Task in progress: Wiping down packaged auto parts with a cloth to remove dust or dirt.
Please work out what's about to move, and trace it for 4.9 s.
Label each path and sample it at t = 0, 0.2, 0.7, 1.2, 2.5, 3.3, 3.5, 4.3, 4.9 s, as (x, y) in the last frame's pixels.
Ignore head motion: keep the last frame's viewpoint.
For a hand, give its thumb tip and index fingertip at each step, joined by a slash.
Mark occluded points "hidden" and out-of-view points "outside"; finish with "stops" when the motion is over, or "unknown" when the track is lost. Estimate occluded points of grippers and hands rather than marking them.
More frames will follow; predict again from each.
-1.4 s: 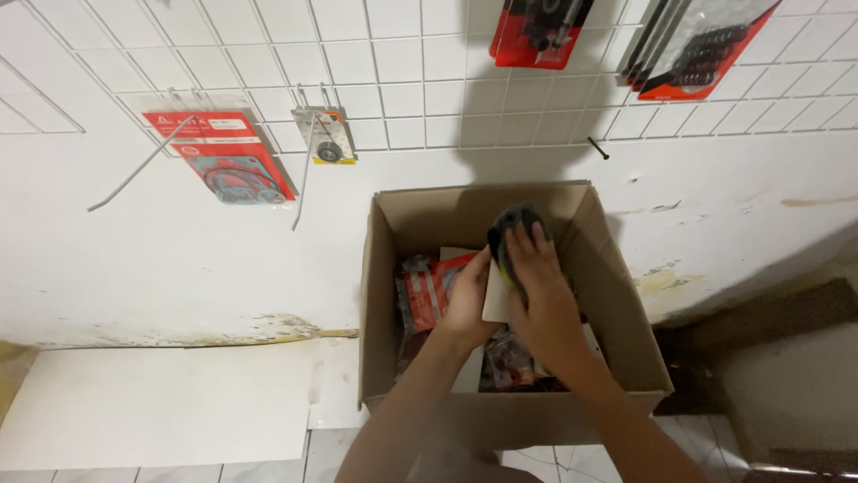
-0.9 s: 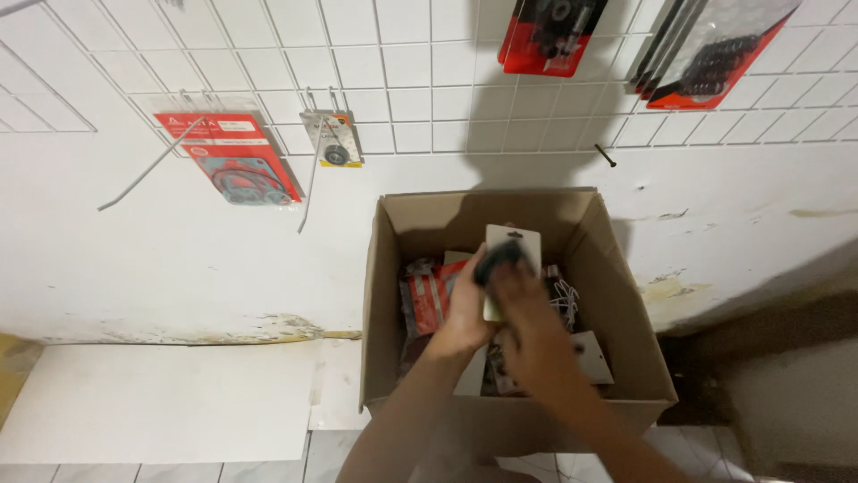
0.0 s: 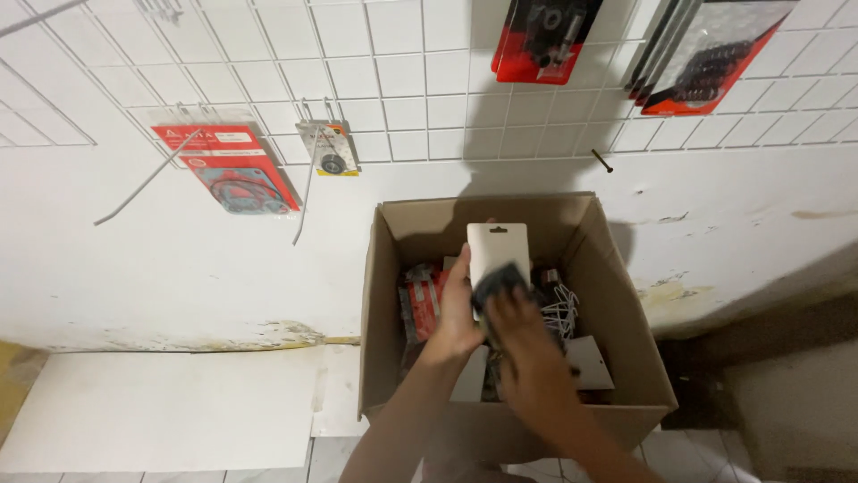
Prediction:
dark gray cloth with yellow trim: (500, 288) (533, 255) (487, 269) (483, 288) (502, 272) (557, 335) (610, 268) (544, 240) (533, 265)
black and red auto part pack with white back: (499, 266) (508, 286) (508, 271) (494, 269) (496, 267) (517, 261) (507, 259) (522, 281) (514, 272)
left hand: (469, 237)/(502, 245) (484, 243)/(511, 253) (479, 260)/(504, 263) (468, 256)/(494, 241) (467, 248)/(503, 242) (509, 267)/(502, 239) (504, 265)/(487, 237) (535, 302)/(520, 250) (464, 234)/(492, 232)
right hand: (513, 343)/(496, 290) (533, 307)/(522, 255) (496, 320)/(485, 272) (496, 343)/(482, 285) (515, 329)/(504, 273) (568, 311)/(568, 289) (612, 277)/(623, 247) (549, 280)/(526, 242) (525, 291)/(506, 278)

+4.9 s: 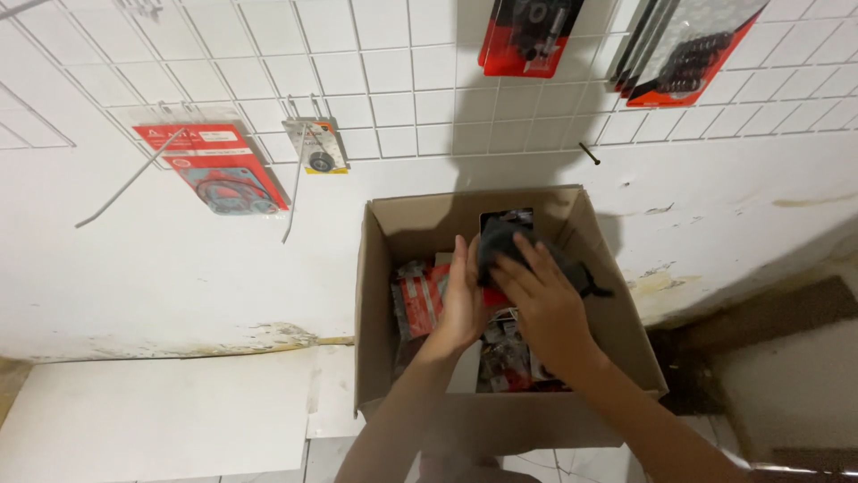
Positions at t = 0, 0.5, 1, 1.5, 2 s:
dark gray cloth with yellow trim: (520, 254) (534, 267) (513, 257) (518, 226) (531, 217)
black and red auto part pack with white back: (503, 262) (480, 245) (491, 242) (499, 260) (503, 260)
left hand: (451, 226)/(480, 223) (464, 242)/(449, 222) (484, 233)/(457, 216) (487, 243)/(465, 225) (485, 246)/(465, 227)
right hand: (513, 279)/(494, 268) (534, 304)/(510, 283) (530, 293)/(501, 260) (530, 268)/(510, 229) (536, 259)/(521, 222)

